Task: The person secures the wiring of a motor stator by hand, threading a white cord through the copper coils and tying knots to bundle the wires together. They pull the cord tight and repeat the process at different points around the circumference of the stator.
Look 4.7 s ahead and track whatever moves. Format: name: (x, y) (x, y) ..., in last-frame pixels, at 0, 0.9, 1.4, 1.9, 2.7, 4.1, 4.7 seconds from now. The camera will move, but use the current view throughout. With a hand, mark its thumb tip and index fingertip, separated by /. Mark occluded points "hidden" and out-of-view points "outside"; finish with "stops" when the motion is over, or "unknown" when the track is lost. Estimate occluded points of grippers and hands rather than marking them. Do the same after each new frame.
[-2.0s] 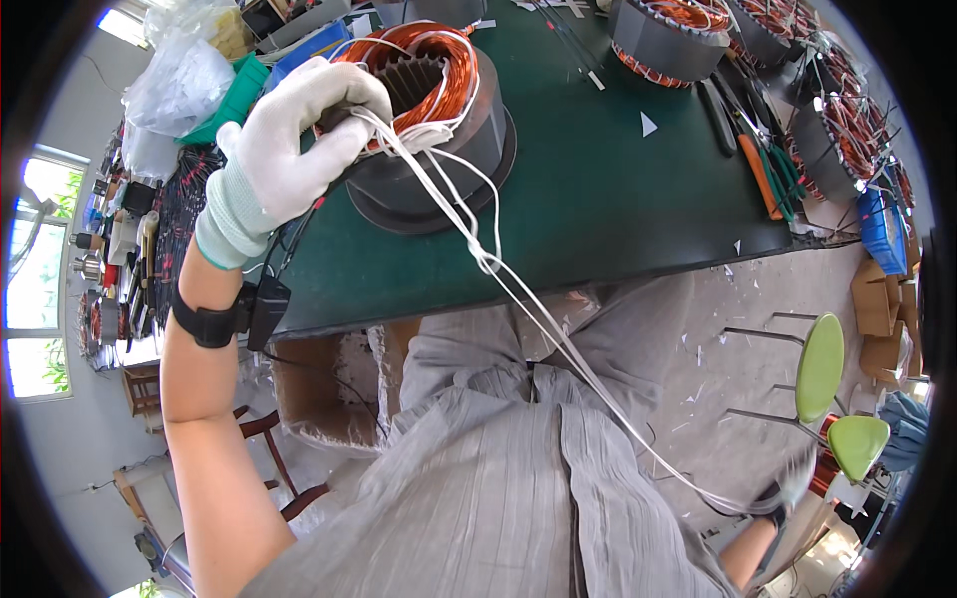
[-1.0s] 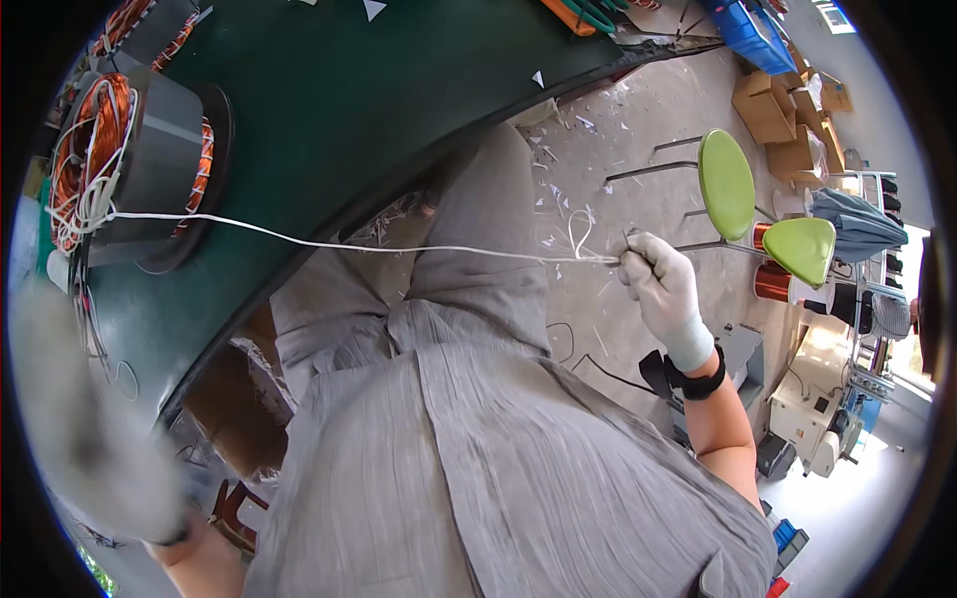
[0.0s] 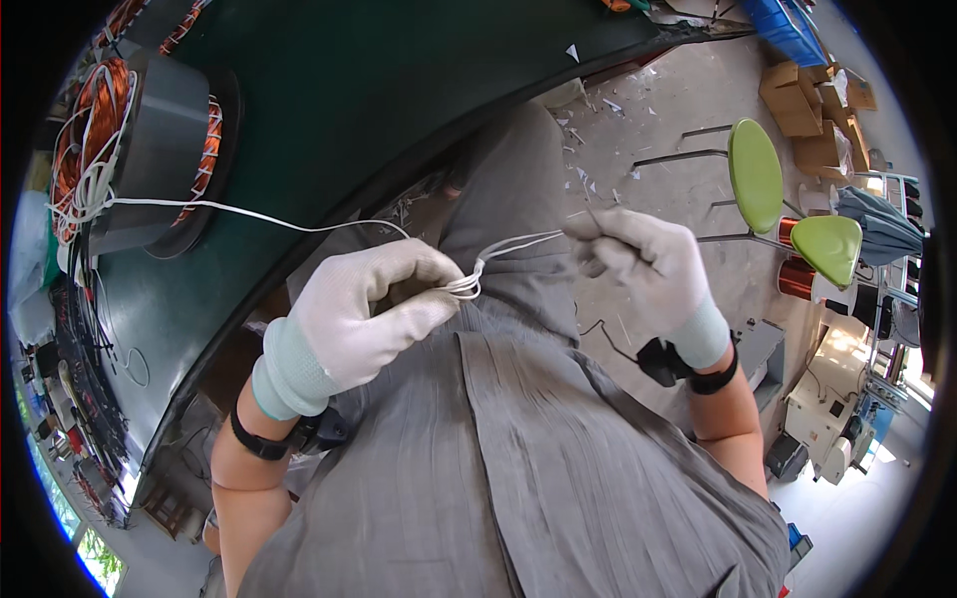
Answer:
white lacing cord: (404, 239) (373, 272) (359, 255) (312, 241) (355, 237) (376, 251) (378, 261)
thin metal lacing needle: (613, 236) (556, 205) hidden hidden hidden hidden hidden
left hand: (444, 306)/(460, 295) (319, 311)/(329, 301) (300, 332)/(293, 318) (394, 316)/(406, 299) (401, 317)/(405, 298) (379, 293)/(376, 281) (368, 291)/(363, 278)
right hand: (601, 243)/(584, 227) (567, 182)/(547, 196) (454, 287)/(437, 272) (464, 307)/(444, 306) (455, 314)/(442, 294) (438, 309)/(423, 287) (449, 320)/(442, 311)

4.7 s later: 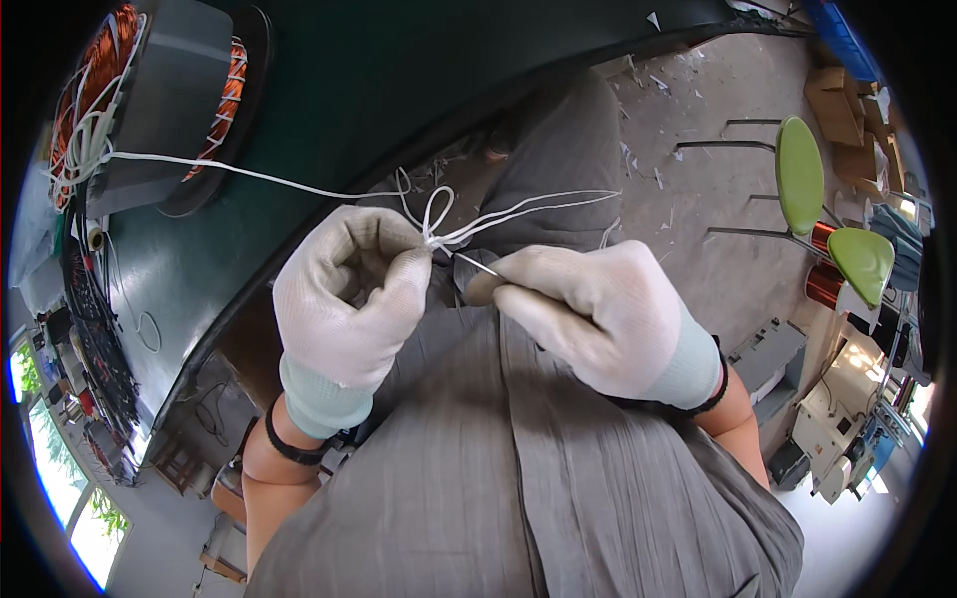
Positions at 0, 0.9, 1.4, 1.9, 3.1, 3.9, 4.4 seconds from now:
white lacing cord: (429, 224) (470, 244) (424, 223) (442, 292) (376, 228) (65, 213) (94, 221)
motor stator with copper coils: (147, 105) (147, 105) (147, 105) (147, 105) (147, 105) (147, 105) (131, 93)
left hand: (413, 257)/(409, 242) (424, 281)/(434, 267) (387, 243)/(391, 232) (385, 326)/(393, 305) (412, 460)/(450, 364) unknown
right hand: (509, 298)/(499, 286) (553, 188)/(548, 178) (560, 189)/(531, 196) (711, 177)/(695, 169) (909, 239)/(904, 205) (106, 198)/(125, 240) unknown

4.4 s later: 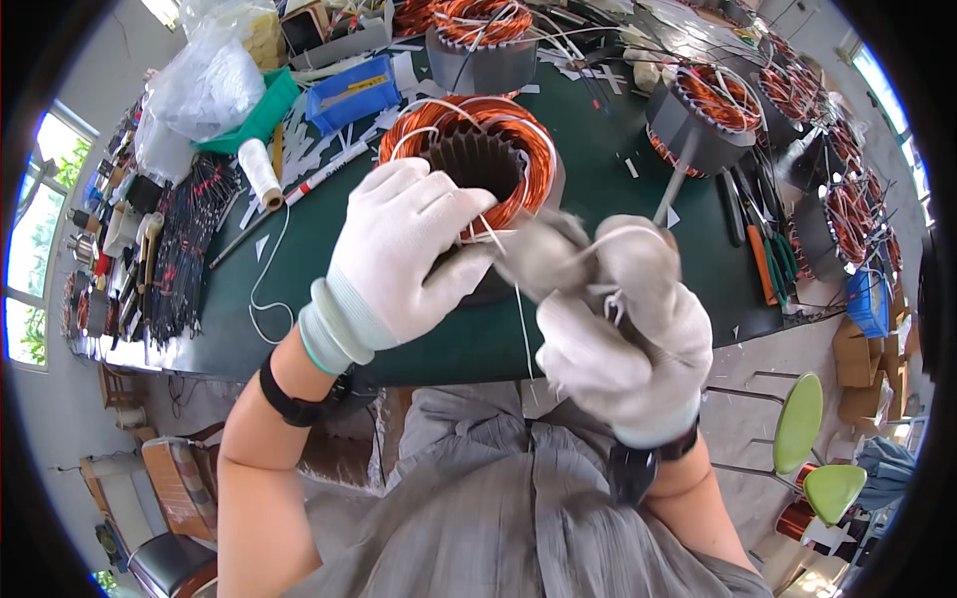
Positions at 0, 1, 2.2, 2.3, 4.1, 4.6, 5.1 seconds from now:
white lacing cord: (520, 306) (550, 323) (597, 333) (599, 334) (519, 289) (593, 364) (491, 324)
thin metal lacing needle: (671, 191) (635, 384) (761, 467) hidden hidden hidden (568, 424)
left hand: (479, 259)/(484, 205) (487, 233)/(474, 221) (483, 228)/(468, 212) (486, 232)/(471, 208) (483, 242)/(502, 242) (459, 241)/(490, 235) (522, 474)/(555, 454)
right hand: (705, 240)/(593, 298) (632, 390)/(600, 353) (783, 432)/(782, 419) (773, 434)/(767, 423) (761, 464)/(775, 434) (747, 514)/(749, 506) (571, 359)/(544, 354)

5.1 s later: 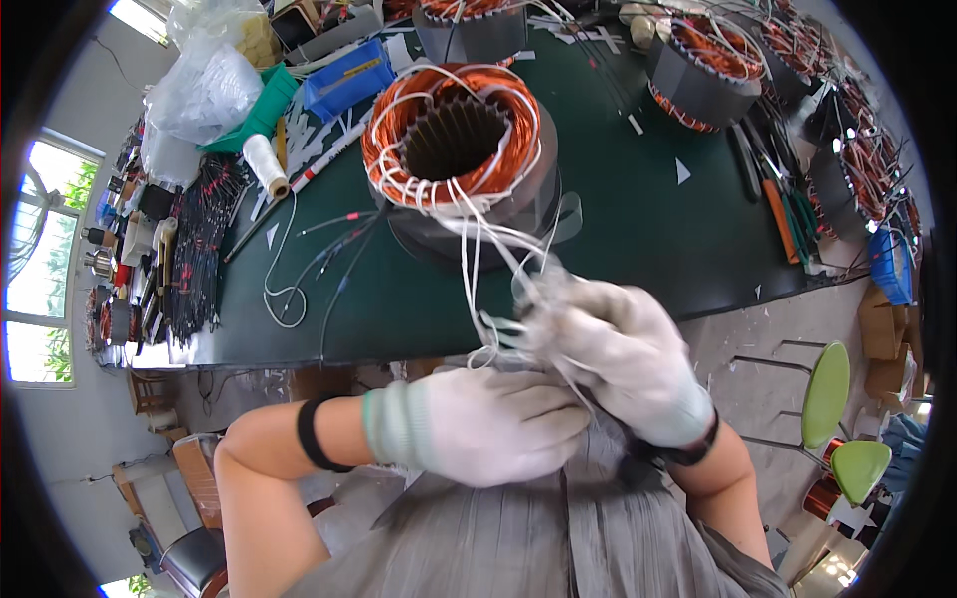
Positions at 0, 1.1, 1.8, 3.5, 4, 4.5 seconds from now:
white lacing cord: (486, 284) (512, 352) (619, 270) (527, 304) (556, 268) (605, 263)
thin metal lacing needle: (573, 386) (729, 438) hidden hidden hidden hidden
left hand: (531, 442)/(564, 420) (489, 199)/(461, 174) (490, 197)/(466, 166) (447, 188)/(480, 167) (454, 219)/(479, 213) (467, 209)/(495, 199)
right hand: (571, 316)/(545, 313) (725, 434)/(719, 428) (756, 394)/(745, 370) (568, 332)/(551, 274) (815, 434)/(827, 411) (834, 419)/(834, 414)

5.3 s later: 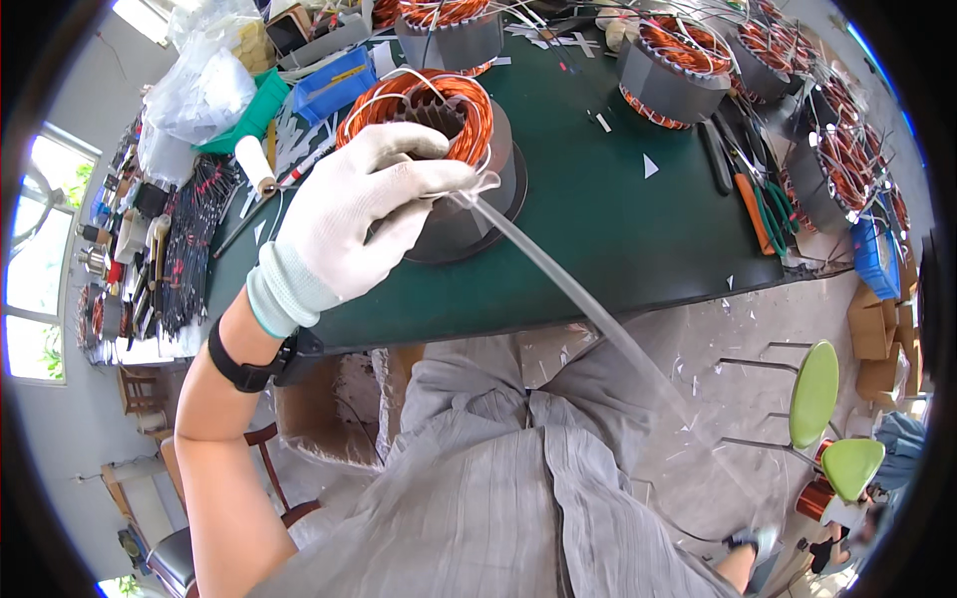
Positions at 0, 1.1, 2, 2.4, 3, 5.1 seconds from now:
white lacing cord: (576, 292) (438, 270) (484, 276) (464, 337) (497, 263) (475, 248)
motor stator with copper coils: (434, 152) (431, 145) (444, 155) (436, 154) (443, 160) (456, 155)
left hand: (405, 207)/(455, 184) (435, 219)/(430, 174) (439, 203)/(421, 172) (440, 204)/(419, 175) (433, 200)/(418, 181) (447, 212)/(468, 206)
right hand: (770, 499)/(770, 493) (469, 294)/(457, 305) (635, 259)/(603, 251) (728, 408)/(719, 401) (592, 336)/(559, 346) (738, 349)/(738, 326)

